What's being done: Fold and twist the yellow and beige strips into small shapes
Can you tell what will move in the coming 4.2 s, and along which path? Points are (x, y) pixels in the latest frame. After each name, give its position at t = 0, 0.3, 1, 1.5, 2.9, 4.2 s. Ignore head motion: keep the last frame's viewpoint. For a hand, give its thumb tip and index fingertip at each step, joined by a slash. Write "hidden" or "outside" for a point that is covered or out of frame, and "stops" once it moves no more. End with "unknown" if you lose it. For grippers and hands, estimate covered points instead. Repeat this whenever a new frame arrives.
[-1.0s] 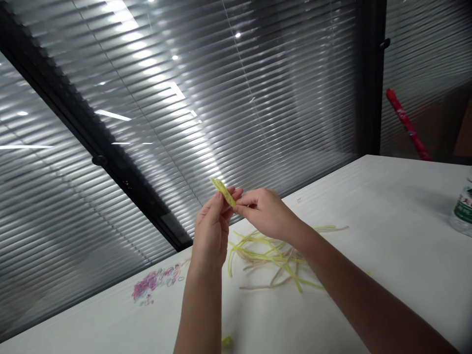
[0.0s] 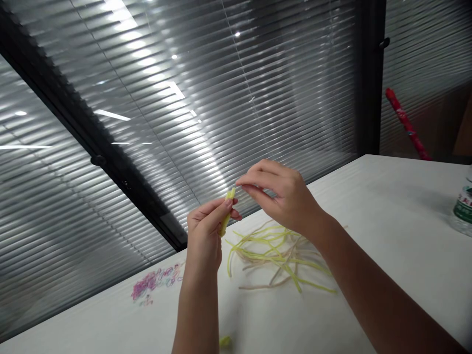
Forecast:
folded yellow pipe cleaner: (227, 211) (228, 215) (229, 219) (229, 220) (228, 198) (234, 200)
left hand: (233, 201)/(234, 203) (236, 204)/(239, 206) (237, 208)/(240, 209) (237, 208)/(241, 211) (231, 206)/(230, 197) (236, 211)/(240, 203)
right hand: (248, 186)/(237, 188) (248, 191)/(237, 194) (247, 194)/(241, 198) (247, 194)/(244, 201) (236, 198)/(230, 204) (239, 201)/(242, 211)

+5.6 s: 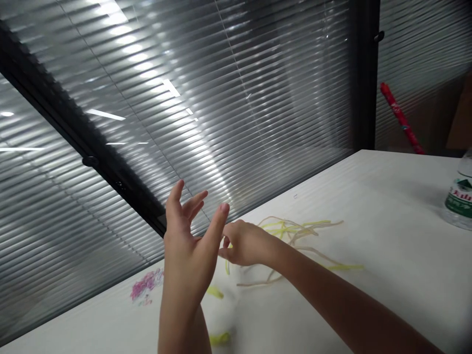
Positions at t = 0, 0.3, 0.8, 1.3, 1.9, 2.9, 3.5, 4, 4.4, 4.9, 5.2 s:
folded yellow pipe cleaner: (215, 292) (215, 292) (215, 292) (215, 292) (223, 338) outside hidden hidden hidden hidden hidden
folded yellow pipe cleaner: (220, 339) (220, 339) (220, 339) (220, 339) (222, 352) outside hidden hidden hidden hidden hidden
left hand: (226, 212)/(189, 181) (224, 211)/(194, 183) (242, 257)/(246, 236) (196, 316)/(214, 296) (214, 340)/(227, 332) outside (229, 259)/(224, 249) (230, 262)/(229, 251) (227, 263)/(232, 255) stops
right hand: (220, 254)/(220, 246) (253, 241)/(251, 237) (267, 237)/(264, 234) (275, 232)/(270, 233) (274, 239)/(269, 240) (272, 239)/(271, 235) (277, 246)/(276, 244) (269, 224)/(265, 210) (268, 230)/(266, 219) (271, 232)/(271, 228) (274, 230)/(275, 225)

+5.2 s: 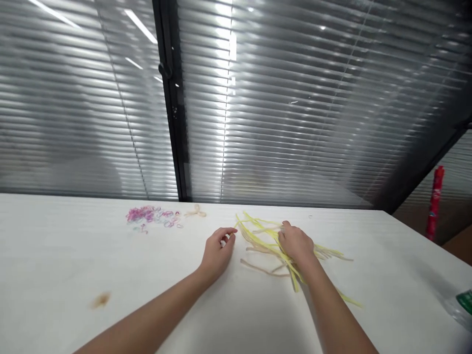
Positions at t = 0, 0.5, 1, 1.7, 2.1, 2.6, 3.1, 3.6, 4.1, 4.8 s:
beige pipe cleaner: hidden hidden (314, 212) (241, 237) (238, 239) (229, 226) (226, 226) (219, 225) (219, 226) (222, 228)
left hand: (234, 235)/(237, 232) (236, 238)/(234, 226) (238, 235)/(237, 230) (223, 224)/(229, 226) (229, 226)/(230, 229) (228, 226)/(233, 230) (229, 226)/(230, 233) (222, 222)/(224, 229) stops
right hand: (283, 232)/(283, 228) (287, 223)/(286, 222) (292, 201)/(286, 198) (243, 232)/(246, 221) (245, 235)/(245, 223) (236, 246)/(233, 228) (236, 246)/(231, 231) (238, 241)/(235, 234) (239, 240)/(234, 239) (241, 240)/(235, 240)

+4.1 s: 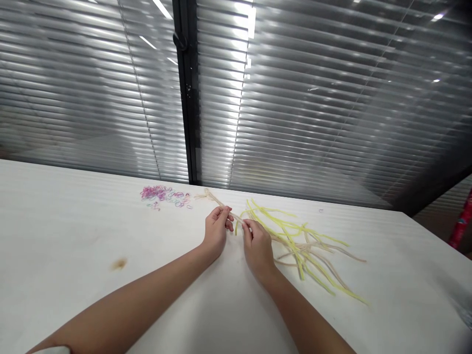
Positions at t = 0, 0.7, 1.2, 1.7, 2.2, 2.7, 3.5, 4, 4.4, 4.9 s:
beige pipe cleaner: (227, 209) (229, 211) (232, 212) (243, 218) (246, 219) (248, 219) (257, 219) (256, 219) (247, 220) (241, 217)
left hand: (230, 207)/(231, 212) (230, 206)/(232, 212) (230, 205)/(232, 211) (242, 213)/(243, 218) (246, 216)/(247, 227) (240, 211)/(246, 210) (248, 218)/(249, 229) (248, 218)/(254, 221) (242, 212)/(247, 211) (242, 212)/(247, 215)
right hand: (246, 224)/(240, 223) (247, 225)/(242, 225) (250, 219)/(248, 218) (244, 222)/(246, 216) (250, 218)/(247, 217) (251, 217)/(249, 222) (259, 218)/(260, 209) (260, 216)/(263, 215) (251, 219)/(252, 217) (247, 223)/(244, 220)

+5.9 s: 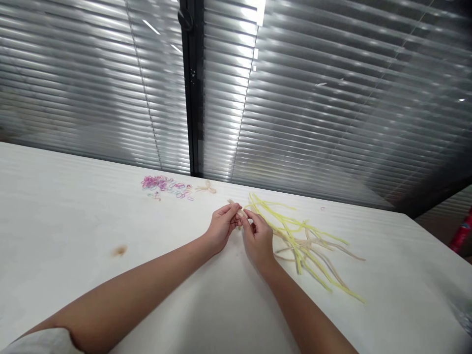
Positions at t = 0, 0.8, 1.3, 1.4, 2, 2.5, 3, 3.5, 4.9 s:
beige pipe cleaner: (239, 211) (239, 212) (239, 211) (239, 211) (240, 212) (240, 212) (224, 209) stops
beige pipe cleaner: (323, 243) (323, 243) (323, 243) (323, 243) (323, 243) (323, 243) (323, 243) (319, 239) (325, 191)
left hand: (240, 203)/(241, 208) (241, 204)/(242, 210) (240, 203)/(242, 208) (240, 203)/(242, 208) (241, 204)/(243, 209) (249, 212)/(251, 209) (233, 197)/(246, 205) (235, 198)/(247, 207) (248, 209)/(249, 211)
right hand: (244, 218)/(243, 211) (247, 220)/(238, 212) (245, 219)/(241, 212) (245, 218)/(244, 210) (246, 219)/(242, 222) (247, 218)/(243, 214) (314, 222)/(305, 219) (322, 241)/(317, 240) (331, 193)/(322, 189)

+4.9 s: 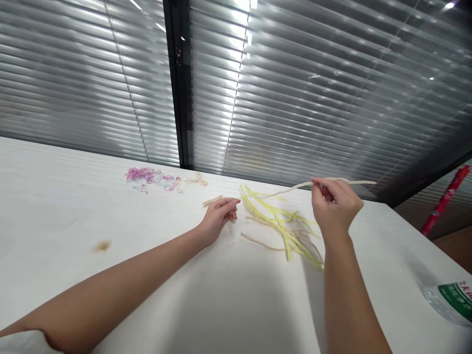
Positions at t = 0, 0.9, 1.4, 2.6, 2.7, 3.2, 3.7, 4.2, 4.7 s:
beige pipe cleaner: (314, 182) (287, 184) (287, 184) (272, 193) (272, 193) (277, 195) (278, 193) (241, 211) (234, 194)
left hand: (238, 201)/(240, 203) (247, 212)/(247, 221) (245, 211)/(246, 220) (245, 213)/(244, 221) (245, 213)/(244, 221) (239, 206)/(243, 210) (232, 202)/(236, 201) (241, 211)/(240, 200) (243, 210)/(239, 205)
right hand: (320, 184)/(311, 181) (284, 189)/(274, 186) (282, 188)/(275, 182) (275, 197)/(271, 194) (276, 198)/(271, 194) (277, 196)/(275, 199) (278, 192)/(277, 196) (238, 212)/(241, 215) (232, 217)/(238, 218)

